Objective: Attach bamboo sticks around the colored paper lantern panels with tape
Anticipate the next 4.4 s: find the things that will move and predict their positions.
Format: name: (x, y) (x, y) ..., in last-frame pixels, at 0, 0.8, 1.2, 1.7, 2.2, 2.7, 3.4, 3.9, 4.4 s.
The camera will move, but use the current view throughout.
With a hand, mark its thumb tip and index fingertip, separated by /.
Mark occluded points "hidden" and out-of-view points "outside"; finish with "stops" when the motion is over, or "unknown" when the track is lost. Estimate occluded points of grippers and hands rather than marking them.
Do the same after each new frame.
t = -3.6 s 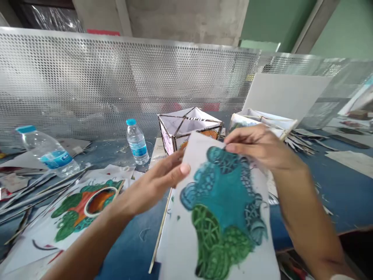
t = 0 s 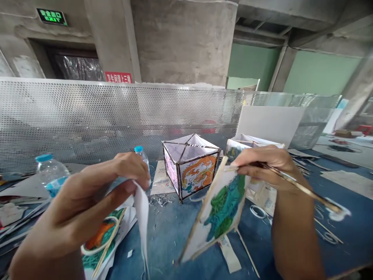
teal and green painted paper sheet: (142, 222) (149, 182) (151, 186) (156, 192) (157, 188) (170, 198) (169, 200) (168, 203) (182, 197)
bamboo-edged teal and green painted panel: (220, 208) (196, 184) (201, 183) (202, 183) (204, 182) (204, 184) (205, 185) (207, 186) (204, 194)
thin dark stick with white tip: (303, 189) (207, 190) (204, 185) (208, 185) (210, 184) (218, 195) (225, 199) (230, 202) (231, 203)
pale bamboo strip: (203, 208) (179, 188) (181, 186) (183, 186) (185, 184) (189, 191) hidden hidden hidden
left hand: (132, 183)/(142, 191) (160, 167)/(165, 171) (165, 168)/(169, 173) (167, 173)/(174, 178) (164, 173)/(173, 176) (175, 182)/(180, 183) unknown
right hand: (236, 172)/(232, 167) (203, 169)/(199, 172) (203, 166)/(199, 171) (204, 169)/(201, 172) (207, 166)/(201, 168) (208, 173)/(204, 177) unknown

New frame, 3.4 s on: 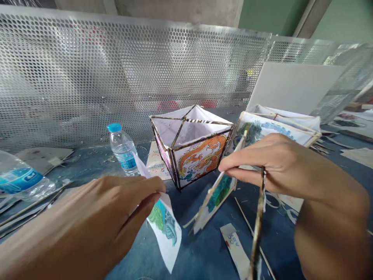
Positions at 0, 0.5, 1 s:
teal and green painted paper sheet: (153, 219) (150, 227) (173, 230)
bamboo-edged teal and green painted panel: (216, 190) (218, 191) (218, 217)
thin dark stick with white tip: (256, 221) (270, 230) (283, 248)

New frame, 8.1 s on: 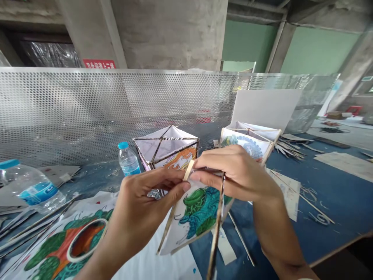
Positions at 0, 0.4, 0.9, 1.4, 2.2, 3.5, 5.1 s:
teal and green painted paper sheet: (157, 261) (157, 261) (157, 261) (157, 261) outside (164, 266) hidden
bamboo-edged teal and green painted panel: (195, 210) (204, 205) (203, 192) (223, 179) (262, 192) (243, 200) (202, 230)
thin dark stick with white tip: (217, 226) (190, 206) (193, 159) (270, 152) (308, 166) (233, 168) (239, 208)
pale bamboo strip: (175, 206) (179, 165) (156, 157) (151, 155) (141, 216) stops
left hand: (187, 184)/(192, 178) (178, 177)/(182, 171) (156, 171)/(158, 162) (145, 169)/(148, 164) outside (199, 183)/(205, 173) unknown
right hand: (193, 179)/(193, 180) (187, 169)/(190, 171) (194, 149)/(198, 157) (228, 144)/(224, 149) (260, 165)/(252, 160) (230, 166)/(223, 168) (254, 222)/(243, 200)

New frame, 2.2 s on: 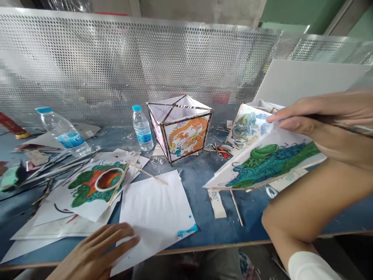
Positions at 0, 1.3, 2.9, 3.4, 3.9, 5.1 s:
teal and green painted paper sheet: (154, 216) (165, 188) hidden (194, 189) outside (211, 273)
bamboo-edged teal and green painted panel: (268, 162) (245, 170) (199, 192) stops
thin dark stick with white tip: (344, 126) (244, 132) (238, 180) stops
left hand: (111, 256)/(141, 241) (206, 140)/(213, 134) unknown
right hand: (280, 124)/(270, 123) (243, 127)/(233, 131) (249, 192)/(244, 174) (240, 210)/(237, 214) outside (240, 238)/(220, 225)

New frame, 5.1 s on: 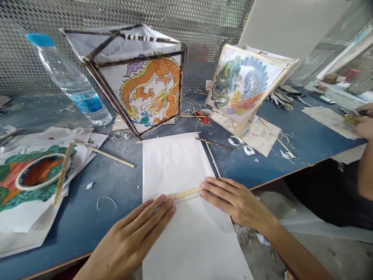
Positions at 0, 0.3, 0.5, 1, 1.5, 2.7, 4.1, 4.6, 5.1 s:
teal and green painted paper sheet: (192, 243) (193, 244) (189, 241) (187, 245) (188, 244) (182, 186) (157, 137) hidden hidden
bamboo-edged teal and green painted panel: (176, 165) (176, 165) (176, 165) (176, 165) (176, 165) (175, 150) hidden (138, 135) (95, 128)
left hand: (151, 230)/(175, 214) (151, 225)/(179, 211) (149, 224)/(178, 204) (136, 233)/(177, 206) (135, 233)/(177, 209) (151, 191)/(140, 157) (138, 179)/(129, 163) unknown
right hand: (219, 199)/(200, 193) (233, 200)/(200, 194) (235, 201)/(202, 194) (198, 222)/(183, 199) (205, 220)/(189, 200) (216, 172)/(220, 150) (202, 159)/(197, 136) unknown

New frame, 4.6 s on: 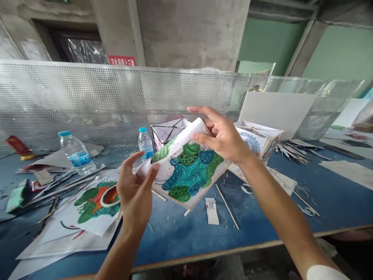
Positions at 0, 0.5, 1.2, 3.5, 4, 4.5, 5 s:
teal and green painted paper sheet: (172, 146) (169, 147) (184, 137) (172, 221) (159, 222) stops
bamboo-edged teal and green painted panel: (191, 175) (183, 172) (196, 163) (225, 186) (205, 204) (205, 196) (205, 196)
pale bamboo strip: (160, 186) (160, 186) (160, 186) (106, 229) (120, 207) (135, 184) (155, 183)
white tape roll: (111, 196) (111, 196) (111, 196) (111, 196) (117, 197) (160, 171) (175, 153)
left hand: (157, 163)/(144, 151) (160, 157)/(138, 146) (141, 152)/(109, 123) (134, 211)/(131, 218) (113, 200)/(113, 201) (152, 177)/(152, 175) (180, 163)/(187, 158)
right hand: (191, 137)/(187, 110) (190, 143)/(187, 116) (200, 136)/(199, 102) (180, 175)/(159, 162) (182, 198)/(164, 192) (163, 165)/(153, 156) (190, 137)/(181, 129)

